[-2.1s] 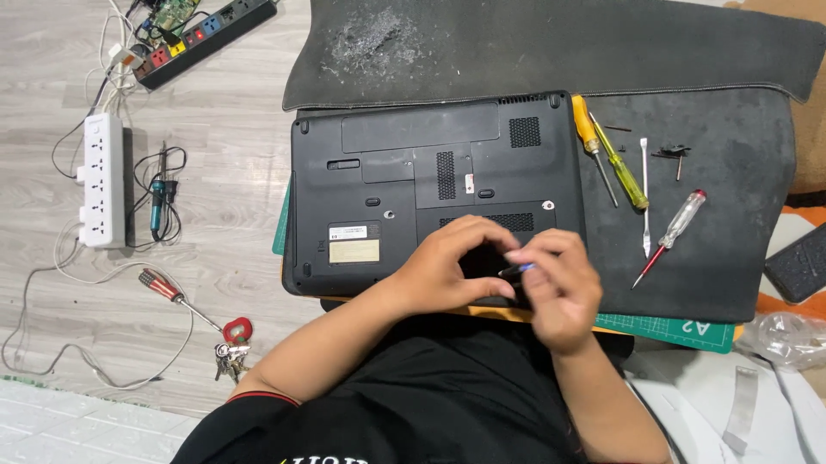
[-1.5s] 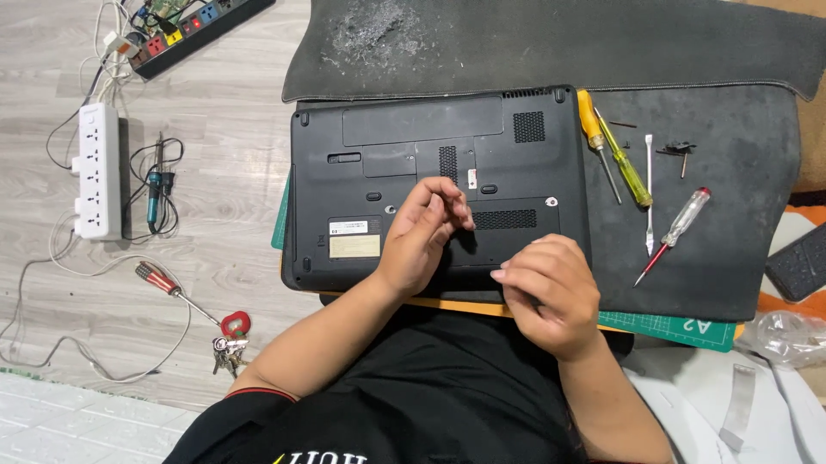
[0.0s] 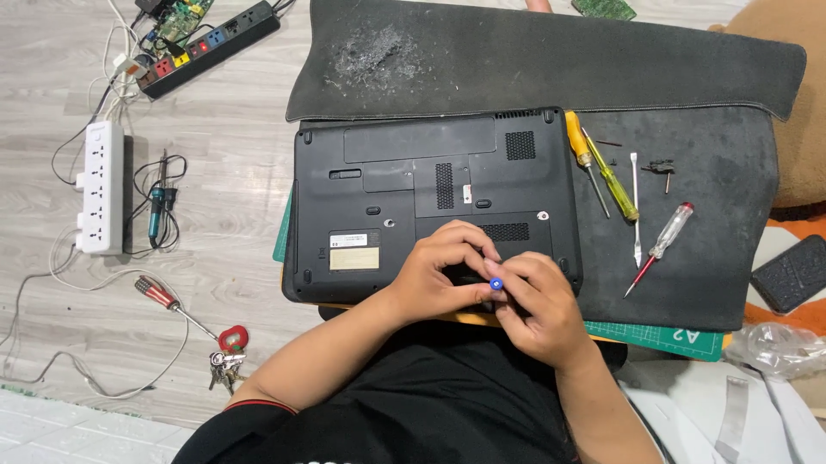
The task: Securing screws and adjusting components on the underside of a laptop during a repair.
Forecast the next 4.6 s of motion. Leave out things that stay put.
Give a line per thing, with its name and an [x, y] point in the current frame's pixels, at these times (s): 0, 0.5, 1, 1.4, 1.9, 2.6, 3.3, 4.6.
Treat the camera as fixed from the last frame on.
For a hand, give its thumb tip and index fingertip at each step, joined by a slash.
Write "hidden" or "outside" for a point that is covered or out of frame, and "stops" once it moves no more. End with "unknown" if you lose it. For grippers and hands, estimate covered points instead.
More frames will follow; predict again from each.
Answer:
black precision screwdriver with blue cap: [496, 282] [512, 270] [508, 278] [504, 277] [493, 295] [506, 291] [508, 290] [511, 282]
left hand: [502, 294]/[489, 281] [467, 246]/[469, 234] [497, 279]/[515, 257] [502, 278]/[516, 269] [507, 308]/[499, 280] [507, 298]/[517, 280] [514, 294]/[520, 281] [414, 200]/[426, 193]
right hand: [497, 291]/[487, 267] [506, 274]/[504, 243] [506, 278]/[496, 276] [503, 276]/[498, 281] [486, 291]/[487, 284] [496, 281]/[493, 285] [499, 292]/[495, 291] [500, 279]/[491, 281]

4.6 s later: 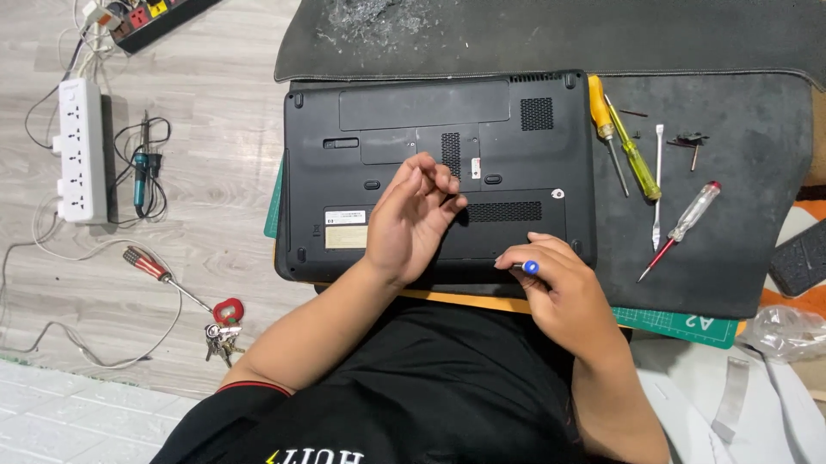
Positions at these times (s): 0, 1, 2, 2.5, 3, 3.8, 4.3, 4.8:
black precision screwdriver with blue cap: [521, 267] [494, 261] [516, 275] [503, 278] [509, 270] [506, 285] [500, 283] [496, 282]
left hand: [418, 175]/[431, 167] [520, 275]/[496, 263] [521, 282]/[524, 266] [518, 283]/[528, 277] [519, 277]/[523, 265] [520, 291]/[507, 270] stops
right hand: [510, 263]/[500, 266] [496, 277]/[497, 263] [509, 274]/[509, 271] [512, 272]/[495, 266] [512, 265]/[501, 261] [505, 276]/[498, 265] [504, 278]/[502, 265] [500, 283]/[496, 268]

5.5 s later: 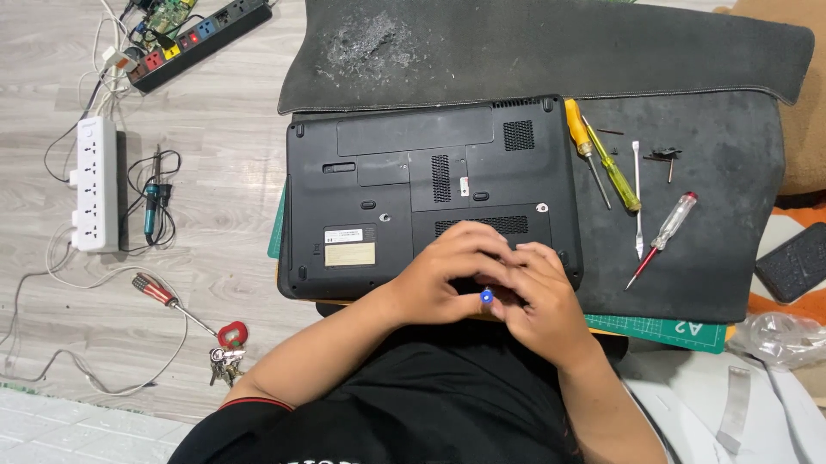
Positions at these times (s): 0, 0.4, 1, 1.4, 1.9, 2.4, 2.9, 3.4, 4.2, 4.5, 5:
black precision screwdriver with blue cap: [487, 295] [470, 283] [466, 280] [530, 256] [580, 241] [582, 248] [657, 275] [627, 270] [587, 277] [579, 275] [603, 277]
left hand: [510, 305]/[509, 284] [506, 302]/[483, 281] [507, 298]/[474, 279] [479, 259]/[461, 260] [409, 202]/[431, 179] [407, 210]/[424, 253] [443, 227]/[434, 185] [445, 226]/[442, 205] [448, 229]/[445, 212] stops
right hand: [496, 287]/[489, 282] [488, 288]/[483, 273] [486, 293]/[480, 271] [514, 268]/[507, 255] [562, 257]/[583, 231] [570, 258]/[580, 241] [643, 268]/[698, 247] [612, 261]/[652, 248] [595, 282]/[579, 262] [574, 273]/[577, 265] [596, 273]/[616, 261]

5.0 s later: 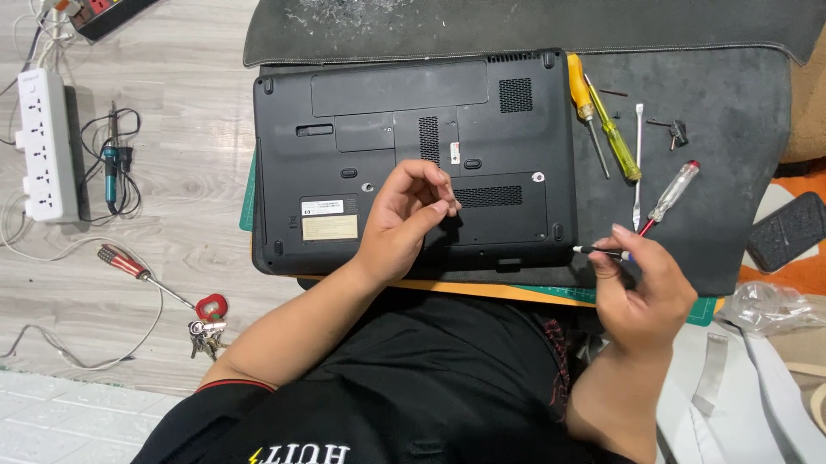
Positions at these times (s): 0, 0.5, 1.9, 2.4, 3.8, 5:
black precision screwdriver with blue cap: [604, 251] [589, 251] hidden [604, 256] hidden [326, 276]
left hand: [444, 204]/[442, 185] [445, 206]/[442, 190] [596, 245]/[604, 255] [614, 269]/[583, 232] [395, 132]/[403, 93] [333, 282]/[343, 273]
right hand: [596, 247]/[619, 235] [598, 258]/[600, 254] [570, 252]/[595, 240] [580, 253]/[589, 250] [356, 271]/[317, 289] [341, 268]/[328, 268]

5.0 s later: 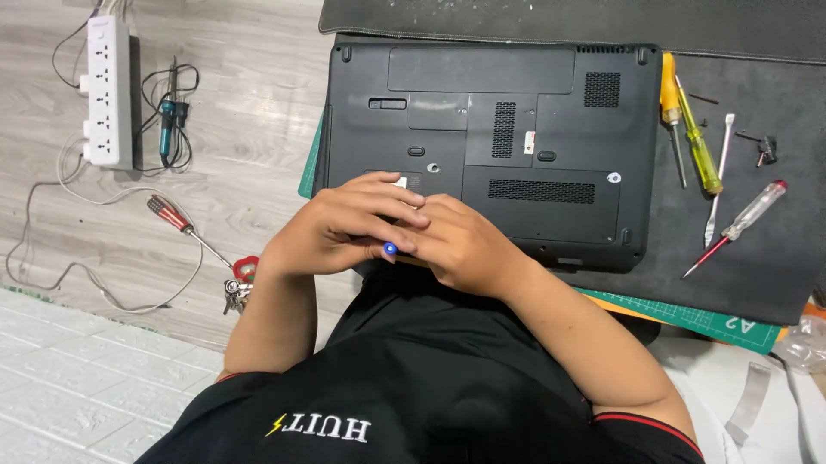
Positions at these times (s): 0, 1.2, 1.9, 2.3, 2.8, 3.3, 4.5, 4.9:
black precision screwdriver with blue cap: [390, 249] [392, 258] [395, 248] [395, 251] [371, 245] [389, 243] [401, 233] [395, 242]
left hand: [400, 255]/[410, 248] [408, 250]/[416, 239] [413, 240]/[406, 239] [420, 248]/[403, 242] [422, 262]/[397, 251] [403, 244]/[410, 244] [427, 234]/[398, 234] [408, 243]/[417, 239]
right hand: [404, 243]/[390, 241] [400, 246]/[410, 251] [416, 235]/[413, 245] [412, 235]/[419, 251] [415, 239]/[420, 248] [418, 225]/[418, 241] [414, 242]/[425, 245] [416, 237]/[416, 243]

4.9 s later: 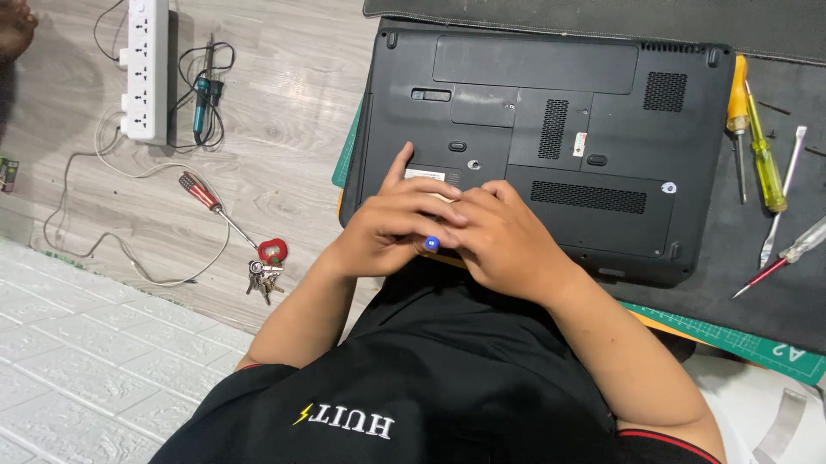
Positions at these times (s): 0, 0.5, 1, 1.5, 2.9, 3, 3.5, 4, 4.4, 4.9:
black precision screwdriver with blue cap: [431, 242] [436, 237] [423, 237] [434, 242] [432, 265] [448, 291] [446, 282] [444, 274] [651, 273] [641, 273]
left hand: [447, 246]/[456, 242] [468, 255]/[435, 234] [457, 256]/[426, 240] [441, 250]/[452, 246] [445, 236]/[447, 252] [441, 236]/[459, 253] [394, 203]/[399, 219] [408, 219]/[405, 232] [418, 208]/[423, 222] [418, 196]/[420, 205]
right hand: [451, 238]/[451, 244] [446, 245]/[450, 241] [442, 244]/[444, 237] [454, 238]/[449, 241] [460, 230]/[461, 247] [458, 233]/[459, 250] [446, 263]/[436, 263] [457, 297]/[441, 304] [668, 275]/[687, 264] [658, 278]/[677, 273]

